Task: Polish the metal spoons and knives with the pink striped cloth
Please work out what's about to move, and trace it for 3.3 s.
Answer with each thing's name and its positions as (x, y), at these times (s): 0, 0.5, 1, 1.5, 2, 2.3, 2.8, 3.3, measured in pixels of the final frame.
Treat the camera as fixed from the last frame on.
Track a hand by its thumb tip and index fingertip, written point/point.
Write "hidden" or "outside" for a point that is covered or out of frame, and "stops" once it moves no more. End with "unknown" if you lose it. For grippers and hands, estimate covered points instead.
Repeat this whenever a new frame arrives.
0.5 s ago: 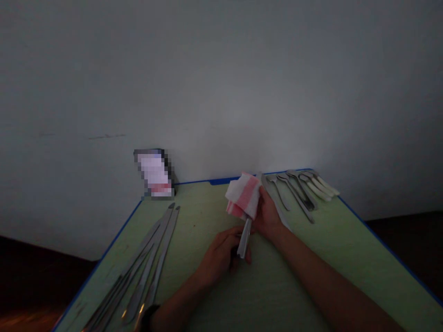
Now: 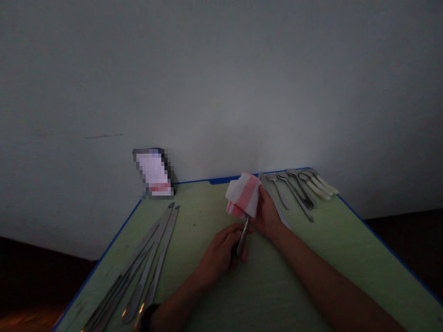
metal table knife: (247, 219) (244, 222) (239, 217) (240, 213) (240, 214) (243, 213) (240, 216) (244, 213)
left hand: (240, 230)/(252, 230) (243, 230)/(250, 232) (237, 225)/(245, 227) (235, 224)/(243, 226) (239, 226)/(244, 227) (242, 229)/(249, 231) stops
right hand: (258, 186)/(247, 185) (249, 190)/(241, 191) (256, 190)/(250, 187) (249, 196)/(248, 189) (249, 194)/(246, 191) (254, 188)/(247, 186) (247, 201)/(243, 192) (254, 192)/(251, 187)

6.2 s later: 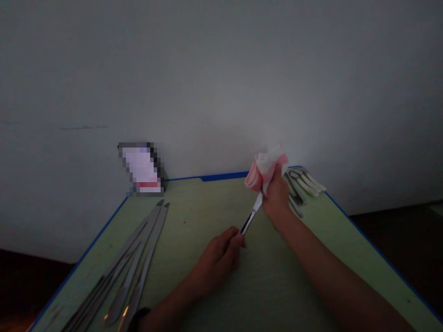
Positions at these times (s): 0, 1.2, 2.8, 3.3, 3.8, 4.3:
pink and white striped cloth: (265, 170) hidden (247, 180) (265, 171) (252, 178) hidden
metal table knife: (258, 204) (239, 198) (243, 212) (252, 207) (246, 210) (245, 199)
left hand: (242, 235)/(244, 248) (231, 219)/(230, 235) (244, 234)/(236, 253) (240, 237)/(231, 259) (237, 232)/(227, 257) (230, 225)/(221, 251)

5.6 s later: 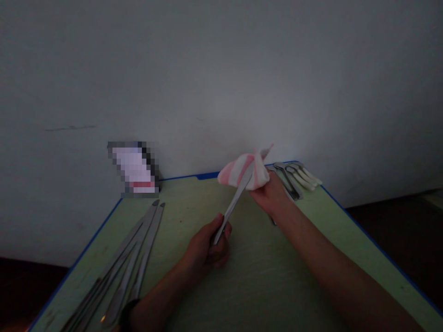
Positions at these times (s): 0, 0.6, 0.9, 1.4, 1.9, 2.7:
pink and white striped cloth: (245, 172) (245, 171) (242, 172) (246, 171) (240, 173) (268, 169)
metal table knife: (235, 198) (240, 203) (236, 200) (239, 202) (236, 203) (252, 206)
left hand: (221, 217)/(229, 237) (223, 218)/(231, 240) (222, 217)/(231, 235) (225, 218)/(233, 239) (222, 216)/(232, 236) (240, 243)/(249, 242)
right hand: (256, 163)/(255, 162) (257, 164)/(250, 162) (255, 169)/(253, 166) (251, 171)/(254, 163) (256, 164)/(244, 162) (267, 166)/(270, 174)

